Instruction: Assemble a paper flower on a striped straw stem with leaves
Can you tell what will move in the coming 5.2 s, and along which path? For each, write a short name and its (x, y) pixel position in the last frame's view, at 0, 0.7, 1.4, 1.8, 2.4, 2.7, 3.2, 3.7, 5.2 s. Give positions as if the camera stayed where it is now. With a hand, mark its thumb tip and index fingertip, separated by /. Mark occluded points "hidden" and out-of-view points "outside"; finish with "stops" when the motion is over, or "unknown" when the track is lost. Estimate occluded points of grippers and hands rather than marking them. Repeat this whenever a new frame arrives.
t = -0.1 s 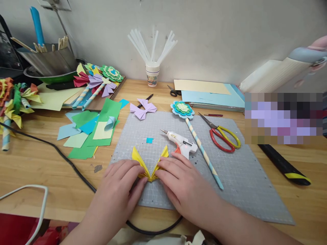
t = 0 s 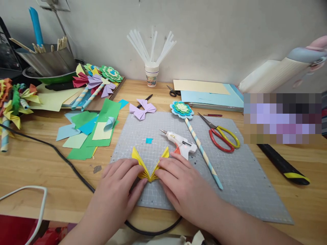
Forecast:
yellow pleated paper leaves: (150, 176) (148, 175) (147, 173) (152, 170) (148, 170) (147, 169) (150, 175) (150, 171) (149, 165)
white hot glue gun with black cord: (181, 143) (181, 143) (181, 143) (181, 143) (178, 140) (195, 135) (216, 165) (195, 170) (189, 166)
left hand: (144, 179)/(145, 174) (137, 176)/(150, 171) (143, 163)/(153, 165) (144, 169)/(146, 169) (138, 171)/(145, 168) (138, 171)/(143, 163) (143, 179)/(149, 168) (142, 171)/(148, 164) (142, 167)/(148, 164)
right hand: (163, 179)/(155, 177) (159, 186)/(151, 177) (160, 185)/(153, 182) (181, 163)/(177, 154) (180, 156)/(187, 147) (195, 154)/(189, 142) (208, 170)/(193, 173) (186, 178)/(180, 181) (180, 174)/(178, 186)

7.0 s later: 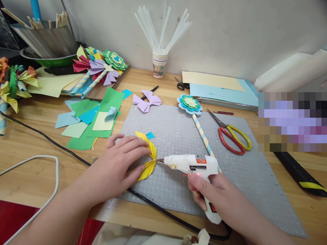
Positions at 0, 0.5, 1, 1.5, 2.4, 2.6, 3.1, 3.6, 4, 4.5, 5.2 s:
yellow pleated paper leaves: (151, 161) (152, 161) (151, 161) (152, 161) (151, 161) (151, 161) (149, 159) (149, 160) (146, 162) stops
small blue paper square: (150, 135) (150, 135) (150, 135) (150, 135) (150, 135) (150, 135) (148, 136) (154, 151) (152, 163) stops
white hot glue gun with black cord: (196, 167) (194, 168) (197, 168) (199, 169) (199, 158) (194, 157) (186, 155) stops
right hand: (186, 171)/(195, 193) (184, 172)/(199, 202) (185, 173)/(203, 202) (187, 172)/(193, 195) (198, 163)/(207, 196) (187, 159)/(206, 180) (151, 135)/(147, 134) (156, 144)/(156, 148) (156, 156)/(156, 161) (168, 157)/(156, 162) (168, 177)/(153, 164)

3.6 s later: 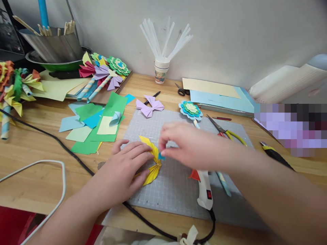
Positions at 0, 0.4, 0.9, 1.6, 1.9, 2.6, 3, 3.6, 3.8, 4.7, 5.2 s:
small blue paper square: (161, 156) (158, 167) stops
white hot glue gun with black cord: (202, 175) (202, 175) (202, 175) (202, 175) (202, 175) (202, 175) (202, 175) (202, 175) (202, 175) (194, 160) (219, 125)
left hand: (147, 167)/(157, 162) (150, 167)/(157, 163) (149, 168)/(156, 164) (149, 168)/(157, 162) (148, 168)/(157, 162) (148, 168)/(157, 162) (148, 168)/(157, 161) (149, 168)/(157, 162) (149, 168)/(156, 164) (163, 185)/(161, 171) (151, 243)/(165, 217)
right hand: (163, 149)/(162, 152) (162, 160)/(162, 165) (175, 162)/(163, 166) (174, 181)/(159, 168) (173, 184)/(158, 173) (164, 181)/(158, 165) (163, 183)/(157, 166) (165, 179)/(158, 164) (187, 164)/(182, 160) (195, 180)/(212, 199) (215, 139)/(209, 148)

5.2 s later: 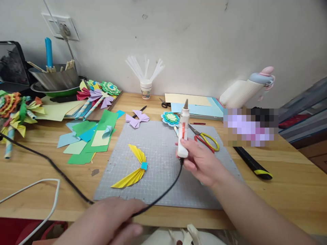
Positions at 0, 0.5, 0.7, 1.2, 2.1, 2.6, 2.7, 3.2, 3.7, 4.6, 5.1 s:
yellow pleated paper leaves: (139, 168) (139, 168) (139, 168) (139, 168) (163, 164) (161, 158) (161, 158) (162, 157) (162, 149) (164, 154) (171, 158)
small blue paper square: (144, 166) (144, 166) (144, 166) (144, 166) (164, 170) (163, 159) (163, 159) (164, 159) (164, 152) (165, 155) (174, 161)
white hot glue gun with black cord: (183, 129) (134, 119) (114, 123) (108, 123) stops
left hand: (134, 222)/(146, 202) (80, 165)/(85, 155) (83, 171)/(88, 159) (109, 167)/(112, 159) (159, 172)/(160, 171) (160, 157)/(160, 157) (160, 159)/(161, 159) (160, 158)/(161, 159) (153, 139)/(146, 136) (163, 153)/(167, 149) (166, 161)/(169, 155)
right hand: (179, 139)/(178, 146) (127, 129)/(133, 134) (109, 133)/(121, 134) (127, 131)/(125, 131) (177, 151)/(172, 152) (167, 162)/(162, 153) (167, 162)/(161, 154) (167, 160)/(161, 154) (171, 152)/(169, 153) (196, 143)/(195, 128) (184, 151)/(183, 150)

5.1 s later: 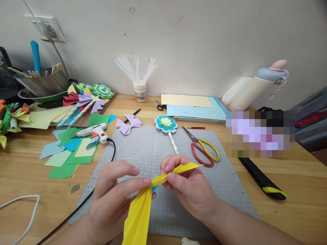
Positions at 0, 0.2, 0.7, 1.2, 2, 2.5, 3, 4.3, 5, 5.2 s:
yellow pleated paper leaves: (152, 184) (152, 186) (158, 197) (155, 193) (150, 190) (145, 186) (149, 167) (150, 159) (141, 155) (145, 158)
small blue paper square: (155, 189) (153, 193) (161, 199) (158, 197) (151, 197) (146, 192) (147, 167) (143, 162) (139, 154) (144, 155)
left hand: (146, 186)/(148, 181) (143, 188)/(149, 186) (140, 191)/(149, 193) (140, 192)/(152, 192) (143, 189)/(147, 188) (144, 184)/(145, 182) (146, 164)/(149, 159) (145, 164)/(145, 162) (140, 152)/(142, 153) (146, 157)/(147, 155)
right hand: (168, 177)/(168, 173) (165, 181)/(164, 170) (164, 189)/(157, 160) (161, 192)/(157, 161) (160, 209)/(159, 169) (158, 214)/(158, 168) (167, 166)/(166, 164) (165, 167)/(167, 158) (158, 170)/(162, 159) (166, 159)/(168, 156)

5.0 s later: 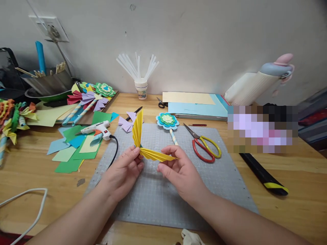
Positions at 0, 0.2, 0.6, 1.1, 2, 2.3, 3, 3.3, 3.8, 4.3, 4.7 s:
yellow pleated paper leaves: (143, 150) (146, 153) (157, 162) (156, 164) (156, 166) (156, 155) (147, 150) (140, 149) (153, 155) (156, 152) (140, 135)
small blue paper square: (140, 149) (145, 150) (157, 161) (155, 162) (155, 165) (153, 158) (141, 156) (136, 148) (151, 157) (156, 155) (140, 136)
left hand: (141, 148)/(143, 149) (147, 152)/(148, 150) (162, 172)/(160, 163) (159, 165)/(155, 168) (159, 166)/(156, 170) (136, 149)/(136, 143) (140, 156)/(140, 150) (140, 149)/(139, 147) (155, 159)/(152, 156) (151, 149)/(153, 147) (139, 135)/(140, 131)
right hand: (159, 165)/(162, 154) (166, 154)/(168, 151) (175, 142)/(176, 141) (173, 144)/(175, 140) (171, 151)/(168, 150) (173, 147)/(173, 148) (169, 154)/(165, 151) (175, 147)/(178, 146) (167, 149)/(166, 151) (173, 144)/(170, 144) (175, 154)/(178, 152)

